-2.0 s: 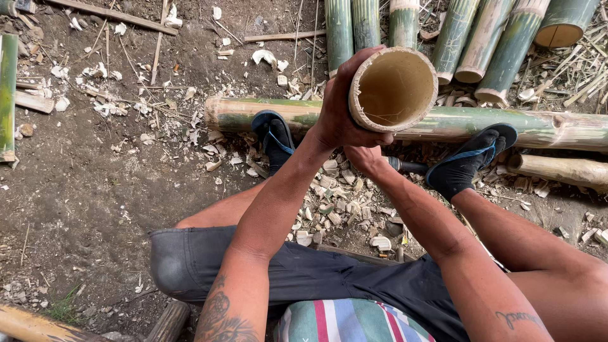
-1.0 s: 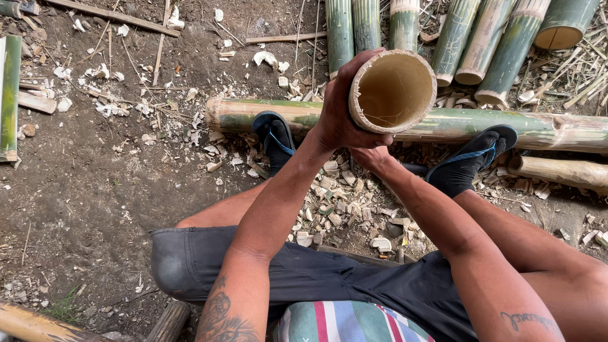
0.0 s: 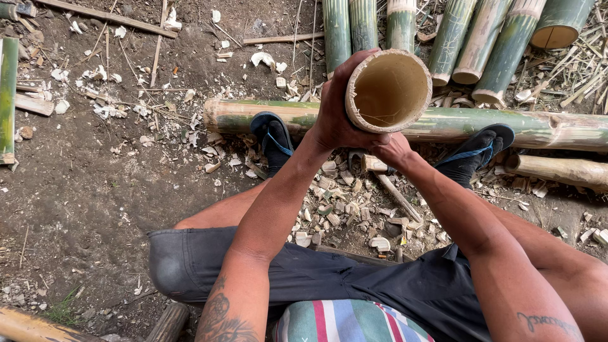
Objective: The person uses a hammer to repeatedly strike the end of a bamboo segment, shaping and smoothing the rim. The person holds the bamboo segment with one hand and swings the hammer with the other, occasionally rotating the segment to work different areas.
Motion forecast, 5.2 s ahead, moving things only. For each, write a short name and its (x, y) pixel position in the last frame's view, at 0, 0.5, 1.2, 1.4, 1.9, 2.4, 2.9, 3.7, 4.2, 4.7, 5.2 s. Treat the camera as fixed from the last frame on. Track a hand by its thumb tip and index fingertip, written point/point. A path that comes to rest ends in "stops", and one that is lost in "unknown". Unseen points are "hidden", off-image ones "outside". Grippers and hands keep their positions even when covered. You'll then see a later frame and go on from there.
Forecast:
hollow green bamboo segment: (386, 95) (385, 93) (382, 87) (386, 82) (385, 76) (384, 63) (390, 41) outside (352, 27) (352, 64) (323, 54)
small yellow pencil: hidden hidden hidden hidden hidden hidden hidden hidden hidden (367, 134) (333, 171)
left hand: (389, 144)/(368, 56) (391, 139)/(369, 56) (392, 128)/(363, 46) (393, 127)/(367, 46) (392, 125)/(365, 36) (392, 114)/(355, 28) (387, 102)/(350, 24) (371, 72)/(337, 3) (352, 47)/outside (346, 51)/(333, 15) (335, 73)/(317, 66)
right hand: (366, 137)/(364, 135) (374, 138)/(368, 134) (379, 126)/(373, 122) (379, 126)/(378, 131) (379, 117)/(379, 118) (378, 126)/(374, 121) (361, 60)/(358, 46) (339, 58)/(336, 47) (354, 103)/(347, 102) (369, 126)/(365, 127) (338, 172)/(335, 170)

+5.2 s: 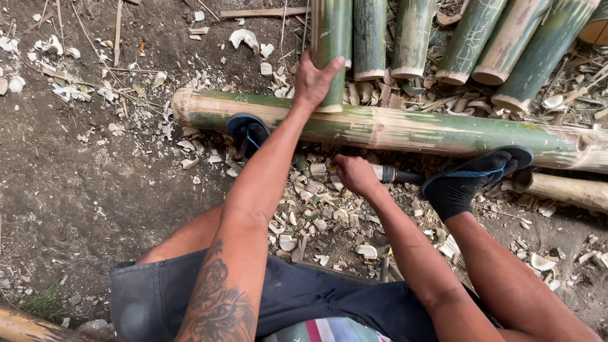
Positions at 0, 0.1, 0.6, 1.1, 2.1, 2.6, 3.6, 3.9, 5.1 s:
hollow green bamboo segment: (330, 38) (318, 38) (337, 15) (313, 36) stops
wooden-handled chisel: (386, 174) (386, 174) (386, 174) (386, 174) (386, 162) (361, 139) (314, 87) (315, 89) (319, 87)
claw hammer: (393, 202) (393, 202) (393, 202) (393, 202) (393, 202) (393, 202) (419, 155) (417, 156) (238, 89)
left hand: (342, 63)/(323, 50) (332, 60)/(311, 56) (337, 67)/(314, 48) (153, 171)/(162, 145) (250, 137)/(251, 96) (376, 149)/(370, 139) (323, 80)/(315, 68) (325, 79)/(317, 71) (344, 92)/(344, 79)
right hand: (337, 168)/(334, 165) (339, 170)/(336, 162) (362, 154)/(362, 148) (362, 183)/(360, 174) (383, 170)/(391, 146) (377, 159)/(383, 145) (409, 155)/(411, 145) (406, 157)/(409, 151) (304, 101)/(311, 84)

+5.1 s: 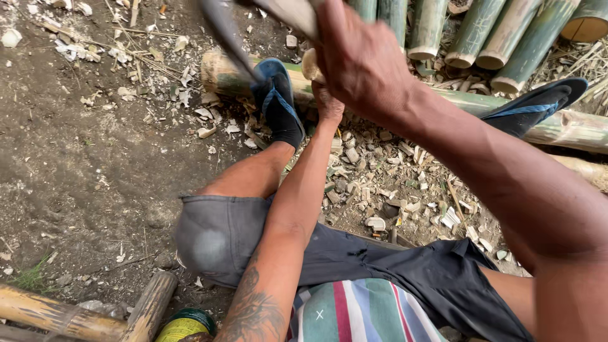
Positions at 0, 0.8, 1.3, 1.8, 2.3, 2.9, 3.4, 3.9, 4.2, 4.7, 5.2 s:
wooden-handled chisel: (315, 68) (326, 69) (324, 82) (326, 80) (329, 75) (330, 64) (397, 34) (418, 61) (436, 92) (434, 90) (429, 90)
claw hammer: (280, 14) (319, 50) (314, 67) (324, 68) (328, 65) (403, 105) (429, 120) (576, 128) (568, 146) (561, 153) (592, 151)
left hand: (341, 72)/(340, 61) (343, 66)/(335, 58) (348, 66)/(345, 60) (344, 73)/(340, 66) (345, 71)/(338, 62) (333, 42)/(335, 45) (414, 37)/(393, 15) (428, 75)/(429, 30) (431, 108)/(451, 83) (422, 113)/(436, 93) (415, 110)/(434, 91)
right hand: (333, 44)/(338, 30) (346, 54)/(358, 58) (345, 66)/(354, 55) (345, 72)/(353, 59) (344, 61)/(353, 57) (395, 125)/(400, 123) (410, 131)/(410, 138) (529, 138)/(529, 143) (491, 140)/(501, 134) (459, 143)/(464, 140) (481, 139)/(483, 134)

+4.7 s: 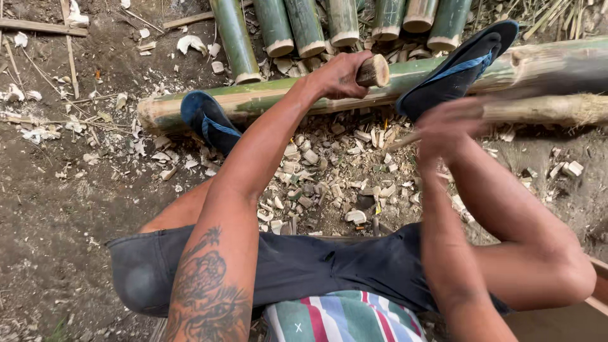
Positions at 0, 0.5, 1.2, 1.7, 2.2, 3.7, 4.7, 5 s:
wooden-handled chisel: (367, 73) (365, 73) (362, 75) (356, 79) (356, 84) (247, 69) (262, 75) (272, 81)
claw hammer: (494, 106) (517, 97) (386, 113) (375, 113) (379, 111) (360, 118) (95, 96) (240, 78)
left hand: (365, 98)/(372, 75) (360, 97)/(372, 72) (360, 94)/(368, 72) (355, 100)/(361, 75) (353, 100)/(361, 76) (251, 60)/(245, 54) (277, 74)/(268, 65) (277, 74)/(269, 63)
right hand: (403, 120)/(407, 116) (419, 112)/(419, 107) (383, 128)/(388, 121) (375, 133)/(375, 129) (375, 132)/(377, 127) (356, 140)/(355, 136) (213, 62)/(220, 62) (253, 66)/(248, 53)

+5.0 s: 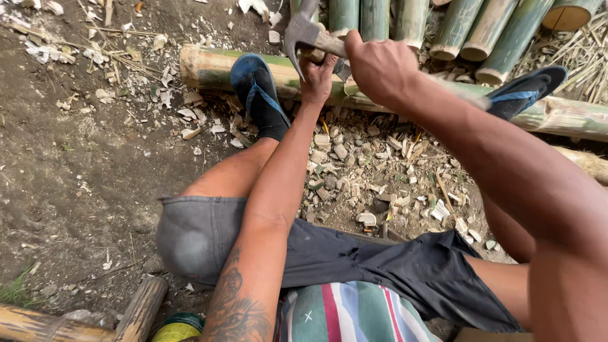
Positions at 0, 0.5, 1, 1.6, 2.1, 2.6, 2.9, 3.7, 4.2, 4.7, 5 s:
wooden-handled chisel: (325, 60) (325, 48) (326, 49) (329, 44) (394, 20) (406, 40) (420, 64) (417, 71) (420, 73) (421, 71) (408, 78)
claw hammer: (329, 44) hidden hidden (420, 77) (432, 101) (494, 90) (455, 88) (605, 121) (579, 111) (587, 124) (433, 108)
left hand: (333, 53)/(327, 41) (340, 52)/(334, 37) (341, 48)/(339, 40) (344, 33)/(340, 29) (412, 26)/outside (416, 61)/(418, 19) (418, 83)/(443, 45) (410, 87)/(429, 63) (409, 88)/(427, 67) (409, 89)/(426, 67) (409, 83)/(420, 70)

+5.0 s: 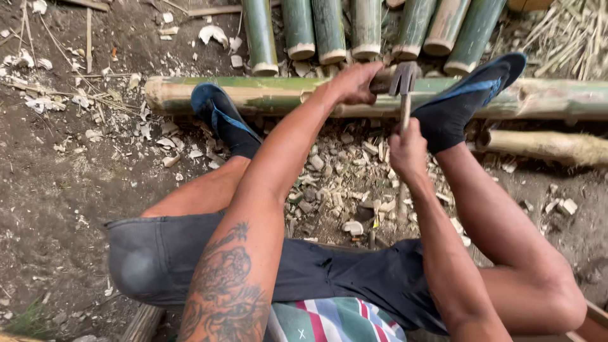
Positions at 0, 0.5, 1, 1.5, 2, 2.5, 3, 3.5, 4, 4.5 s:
wooden-handled chisel: (380, 82) (358, 71) (277, 69) (276, 83) (275, 84) (279, 74) (285, 95) (278, 98) hidden hidden
claw hammer: (405, 108) (398, 96) (370, 105) (373, 101) (371, 100) (365, 81) (277, 71) (232, 78) (214, 99) (197, 101)
left hand: (382, 86)/(391, 72) (356, 87)/(364, 67) (278, 62)/(266, 46) (283, 81)/(267, 66) (286, 79)/(270, 67) (291, 75)/(276, 64) (303, 89)/(292, 81) (297, 96)/(286, 84) (305, 96)/(291, 87) (302, 93)/(290, 84)
right hand: (405, 124)/(410, 119) (390, 129)/(390, 124) (364, 131)/(365, 128) (366, 127)/(367, 123) (366, 126)/(366, 122) (362, 110)/(363, 109) (313, 80)/(319, 81) (277, 82)/(283, 82) (254, 100)/(262, 89) (240, 94)/(252, 89)

